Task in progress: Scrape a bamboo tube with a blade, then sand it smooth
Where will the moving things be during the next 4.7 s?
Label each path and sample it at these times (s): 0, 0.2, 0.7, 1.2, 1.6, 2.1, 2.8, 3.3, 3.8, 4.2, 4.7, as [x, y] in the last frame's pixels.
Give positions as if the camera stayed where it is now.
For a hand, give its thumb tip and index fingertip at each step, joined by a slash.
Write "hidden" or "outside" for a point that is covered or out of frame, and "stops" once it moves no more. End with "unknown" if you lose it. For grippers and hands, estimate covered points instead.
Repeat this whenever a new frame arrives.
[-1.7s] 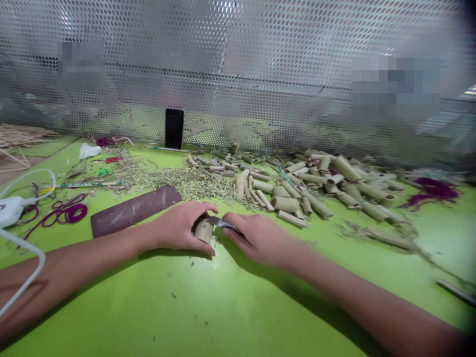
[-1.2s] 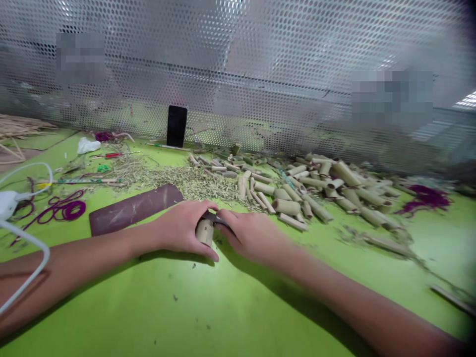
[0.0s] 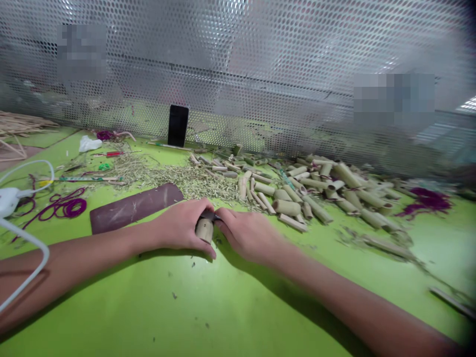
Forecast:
left hand: [217, 260]/[212, 217] [218, 259]/[212, 217] [214, 258]/[213, 221] [217, 263]/[223, 210] [217, 257]/[220, 213] [215, 254]/[215, 221] [217, 255]/[217, 217] [217, 257]/[217, 221] [216, 258]/[222, 215] [219, 259]/[218, 215] [217, 258]/[216, 222]

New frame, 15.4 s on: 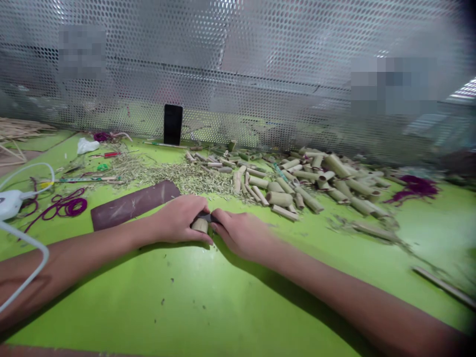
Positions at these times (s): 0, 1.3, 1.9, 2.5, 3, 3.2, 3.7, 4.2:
left hand: [217, 244]/[205, 218] [216, 253]/[203, 223] [213, 252]/[213, 214] [212, 253]/[209, 218] [212, 252]/[207, 219] [213, 252]/[206, 221] [211, 252]/[209, 218] [214, 257]/[205, 225]

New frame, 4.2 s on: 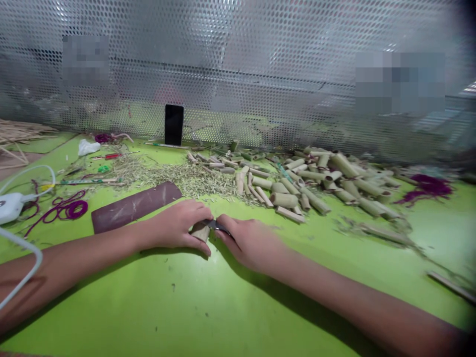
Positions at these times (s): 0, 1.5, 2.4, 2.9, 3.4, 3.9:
left hand: [217, 261]/[207, 228] [217, 255]/[211, 216] [214, 255]/[210, 221] [215, 254]/[208, 230] [215, 251]/[212, 216] [217, 255]/[212, 221]
right hand: [219, 231]/[221, 233] [215, 221]/[218, 225] [217, 225]/[220, 227] [217, 234]/[218, 235] [218, 221]/[222, 225] [219, 225]/[221, 228]

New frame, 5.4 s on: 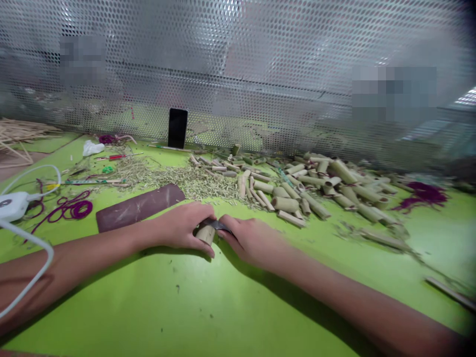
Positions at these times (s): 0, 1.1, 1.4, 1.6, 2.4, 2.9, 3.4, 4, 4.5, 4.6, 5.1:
metal scraping blade: [219, 226] [219, 229] [219, 234] [218, 228] [216, 228] [216, 229] [217, 224] [222, 215] [219, 216] stops
left hand: [218, 261]/[212, 226] [221, 260]/[211, 230] [216, 260]/[214, 233] [215, 258]/[218, 223] [216, 257]/[218, 214] [213, 256]/[216, 216] [214, 255]/[216, 217] [214, 255]/[218, 213] [214, 250]/[219, 209] [214, 252]/[221, 213] [215, 252]/[219, 215]
right hand: [222, 229]/[225, 233] [222, 234]/[224, 235] [223, 239]/[226, 241] [222, 232]/[225, 235] [219, 233]/[220, 236] [219, 233]/[221, 234] [218, 232]/[221, 235] [224, 219]/[226, 225] [221, 220]/[223, 225] stops

